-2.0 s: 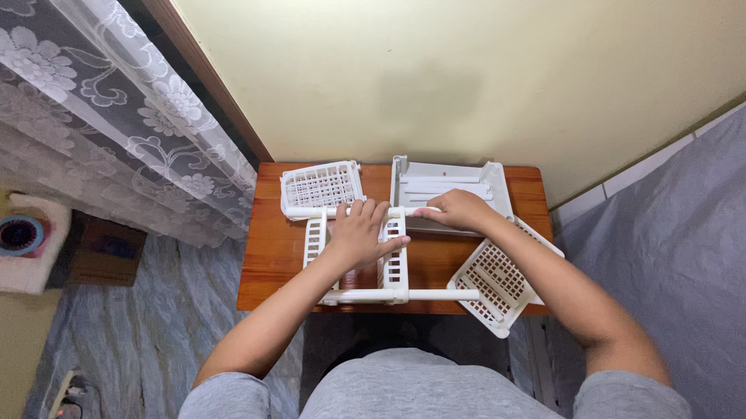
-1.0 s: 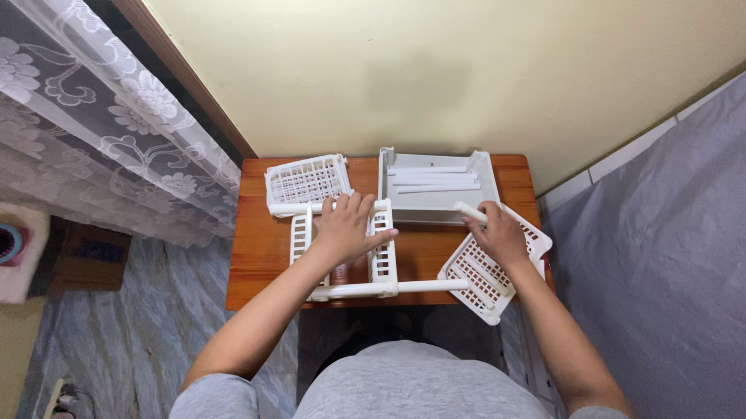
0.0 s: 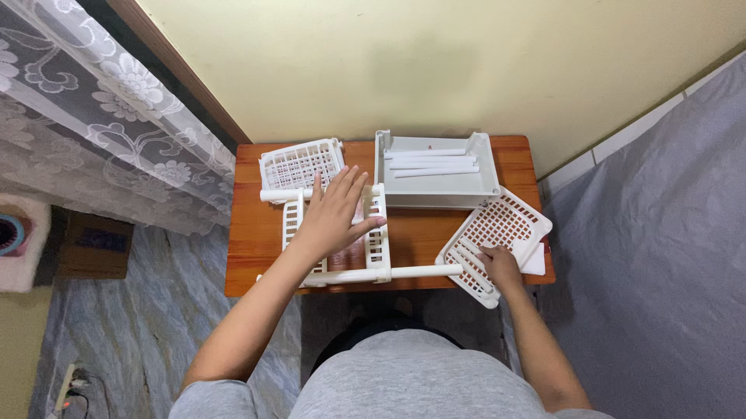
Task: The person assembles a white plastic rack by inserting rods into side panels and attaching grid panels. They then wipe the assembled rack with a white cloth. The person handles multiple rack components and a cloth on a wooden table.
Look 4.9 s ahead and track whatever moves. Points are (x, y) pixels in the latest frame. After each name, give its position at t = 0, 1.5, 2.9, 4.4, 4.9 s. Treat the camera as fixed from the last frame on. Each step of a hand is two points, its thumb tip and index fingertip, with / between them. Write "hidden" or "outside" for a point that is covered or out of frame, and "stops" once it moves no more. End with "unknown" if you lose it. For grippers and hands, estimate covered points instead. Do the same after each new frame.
short white plastic rod: (427, 271) (423, 273) (422, 271) (486, 258) (481, 257)
left hand: (383, 222)/(362, 173) (382, 283)/(388, 240) (383, 285)/(387, 239) (380, 286)/(386, 238) (375, 294)/(350, 268)
right hand: (479, 254)/(480, 248) (405, 275)/(421, 281) (416, 256)/(436, 281) (478, 261)/(487, 257) (443, 236)/(444, 240)

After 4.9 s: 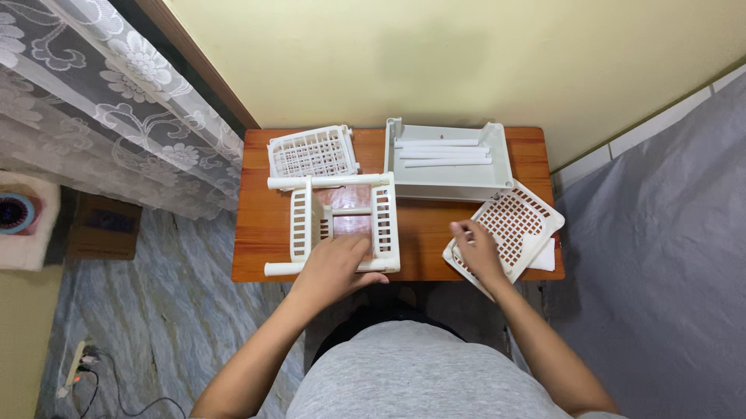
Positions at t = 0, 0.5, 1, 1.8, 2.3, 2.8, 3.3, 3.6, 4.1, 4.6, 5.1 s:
left hand: (385, 283)/(362, 255) (378, 274)/(354, 264) (382, 270)/(363, 268) (383, 272)/(364, 261) (383, 269)/(375, 259) (370, 189)/(361, 169) (380, 181)/(366, 177) (384, 175)/(378, 177) (368, 184)/(364, 175) (377, 178)/(370, 180) (370, 166)/(352, 183)
right hand: (454, 228)/(455, 232) (385, 249)/(380, 250) (388, 249)/(383, 253) (389, 247)/(380, 250) (393, 245)/(384, 246) (396, 211)/(386, 216) (390, 180)/(393, 195) stops

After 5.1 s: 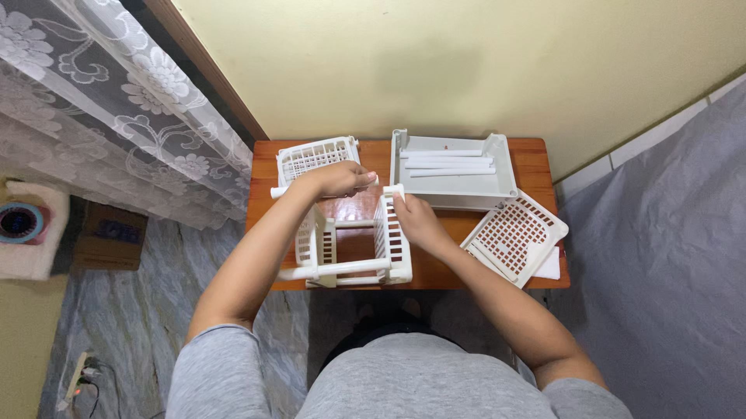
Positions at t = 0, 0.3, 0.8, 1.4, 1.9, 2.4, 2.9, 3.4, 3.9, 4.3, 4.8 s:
white plastic two-tier rack: (351, 233) (351, 232) (342, 231) (348, 244) (349, 261) (363, 187) (366, 204) (382, 224) (385, 230) (392, 228) (393, 229)
left hand: (375, 176)/(358, 192) (377, 179)/(369, 191) (297, 143)/(294, 167) (286, 197)/(287, 212) (262, 227)/(266, 236) (299, 264)/(299, 245) (336, 251)/(336, 234) (353, 274)/(350, 263) (355, 274)/(353, 268) (358, 274)/(358, 268) (288, 233)/(290, 222)
right hand: (394, 194)/(397, 209) (395, 194)/(396, 211) (405, 167)/(388, 208) (372, 201)/(367, 209) (388, 203)/(380, 214) (407, 233)/(395, 212) (417, 275)/(418, 262) (416, 277)/(411, 267) (417, 276)/(412, 272) (417, 274)/(412, 273) (457, 229)/(454, 235)

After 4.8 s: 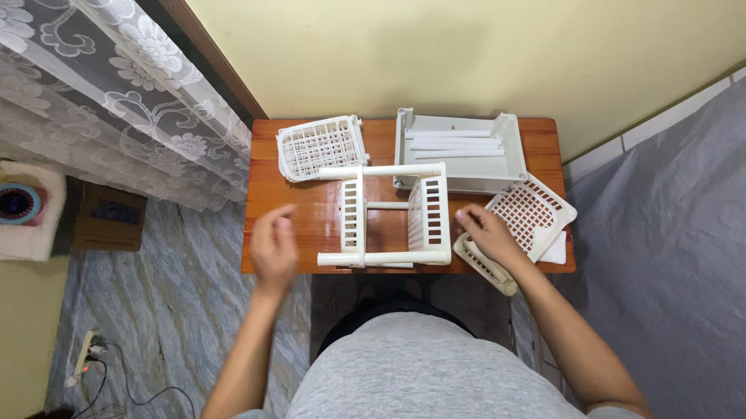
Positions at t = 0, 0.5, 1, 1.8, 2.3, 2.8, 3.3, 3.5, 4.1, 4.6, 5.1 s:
white plastic two-tier rack: (394, 216) (393, 217) (391, 218) (368, 223) (360, 222) (381, 220) (398, 216) (399, 217) (395, 219) stops
left hand: (286, 223)/(288, 211) (432, 278)/(413, 258) (428, 268)/(407, 262) (414, 271)/(392, 266) (405, 269)/(384, 266) (426, 274)/(408, 264) (433, 271)/(417, 263) (437, 271)/(416, 262) (433, 269)/(412, 262) (429, 271)/(417, 257) (434, 264)/(413, 259)
right hand: (459, 216)/(456, 222) (431, 214)/(436, 217) (434, 214)/(434, 222) (413, 213)/(411, 219) (404, 213)/(404, 218) (433, 216)/(427, 222) (447, 215)/(442, 221) (446, 216)/(443, 221) (439, 217)/(441, 225) stops

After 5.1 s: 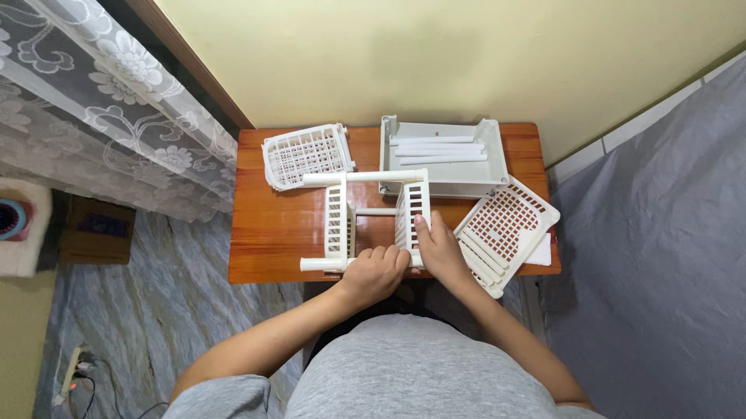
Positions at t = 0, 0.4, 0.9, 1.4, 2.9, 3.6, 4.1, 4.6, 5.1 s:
left hand: (416, 268)/(395, 263) (412, 271)/(391, 264) (414, 267)/(391, 270) (397, 264)/(394, 262) (411, 269)/(390, 266) (386, 175)/(381, 161) (390, 188)/(381, 182) stops
right hand: (418, 217)/(424, 229) (413, 221)/(422, 230) (414, 220)/(422, 228) (413, 215)/(421, 225) (418, 218)/(420, 226) (416, 217)/(415, 218) (426, 230)/(424, 237) (424, 236)/(420, 239) (422, 180)/(417, 200)

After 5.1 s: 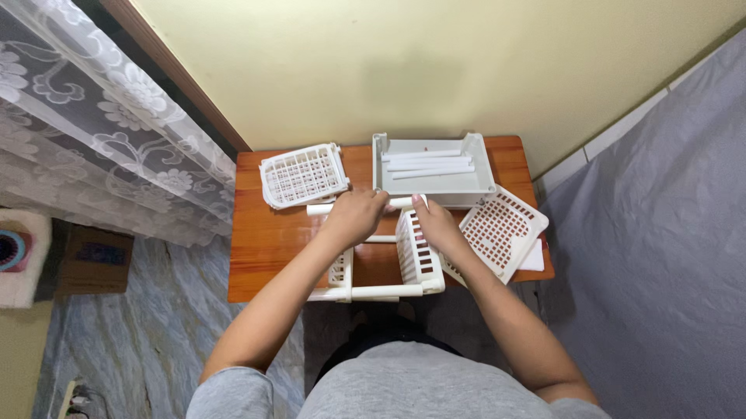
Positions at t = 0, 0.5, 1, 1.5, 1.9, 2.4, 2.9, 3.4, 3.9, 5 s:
left hand: (389, 206)/(380, 203) (391, 211)/(387, 202) (404, 209)/(387, 203) (412, 204)/(397, 210) (402, 214)/(395, 202) (408, 207)/(394, 203) (418, 201)/(401, 212) (398, 214)/(397, 205) stops

